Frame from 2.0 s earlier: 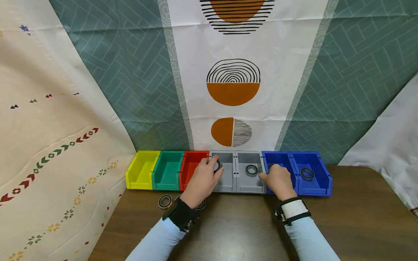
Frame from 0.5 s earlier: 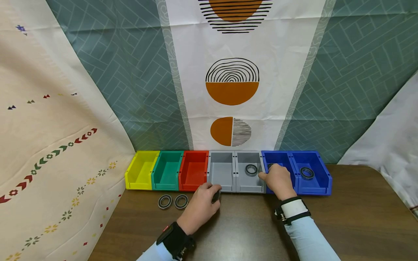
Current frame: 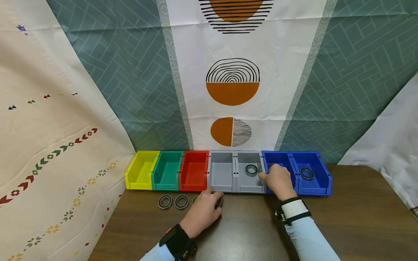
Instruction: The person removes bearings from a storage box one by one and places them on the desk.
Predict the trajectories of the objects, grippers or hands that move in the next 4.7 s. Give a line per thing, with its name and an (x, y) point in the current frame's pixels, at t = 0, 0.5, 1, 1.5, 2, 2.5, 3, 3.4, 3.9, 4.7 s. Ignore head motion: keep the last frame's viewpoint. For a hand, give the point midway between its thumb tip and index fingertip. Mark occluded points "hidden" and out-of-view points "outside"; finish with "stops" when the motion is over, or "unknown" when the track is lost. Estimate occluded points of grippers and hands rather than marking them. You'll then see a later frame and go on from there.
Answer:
left hand: (220, 203) (221, 205) (222, 207) (221, 206) (220, 207) (215, 186) (210, 173) (209, 173) stops
right hand: (262, 178) (263, 178) (263, 178) (263, 178) (263, 178) (263, 178) (263, 178) (262, 178) (262, 179) (246, 165)

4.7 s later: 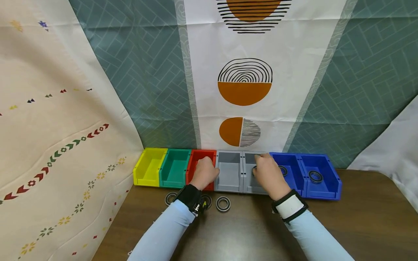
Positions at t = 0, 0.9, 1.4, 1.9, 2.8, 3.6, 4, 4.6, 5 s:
black and silver ring bearing: (257, 171) (257, 169) (258, 169) hidden hidden (255, 170) (256, 174) (249, 191) (244, 200)
right hand: (255, 166) (250, 172) (251, 173) (252, 170) (250, 178) (249, 169) (249, 173) (242, 190) (238, 200)

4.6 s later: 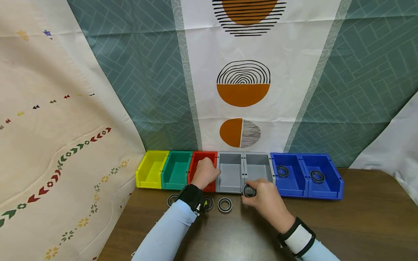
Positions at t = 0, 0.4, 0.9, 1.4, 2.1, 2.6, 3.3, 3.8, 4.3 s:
black and silver ring bearing: (250, 191) (245, 201) (245, 204) stops
right hand: (242, 191) (239, 201) (239, 205) (239, 206) (240, 205) (244, 184) (276, 160) (277, 166) (277, 167)

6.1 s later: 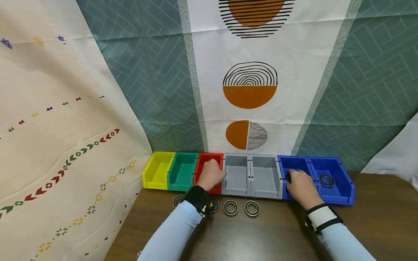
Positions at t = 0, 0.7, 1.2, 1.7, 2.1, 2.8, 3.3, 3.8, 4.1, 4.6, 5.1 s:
black and silver ring bearing: (289, 178) (294, 173) (293, 169) (283, 170) (279, 177) (274, 197) (273, 204) (273, 207) stops
right hand: (286, 177) (291, 172) (287, 168) (277, 169) (272, 176) (268, 196) (267, 205) (268, 209) stops

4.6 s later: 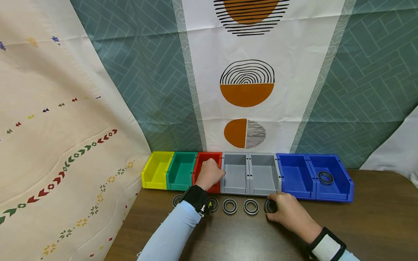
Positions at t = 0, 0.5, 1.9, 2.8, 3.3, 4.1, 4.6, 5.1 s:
right hand: (266, 208) (266, 208) (277, 178) (316, 159) (322, 167) (320, 176) stops

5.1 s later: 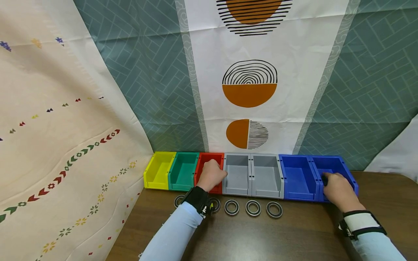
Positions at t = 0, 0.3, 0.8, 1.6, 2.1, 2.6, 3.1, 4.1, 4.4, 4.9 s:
black and silver ring bearing: (325, 179) (325, 179) (326, 181) (329, 179) (333, 175) (330, 174) (319, 176) (302, 197) (301, 201) (300, 207)
right hand: (324, 180) (324, 180) (324, 182) (326, 180) (327, 175) (324, 173) (313, 175) (296, 195) (295, 200) (294, 209)

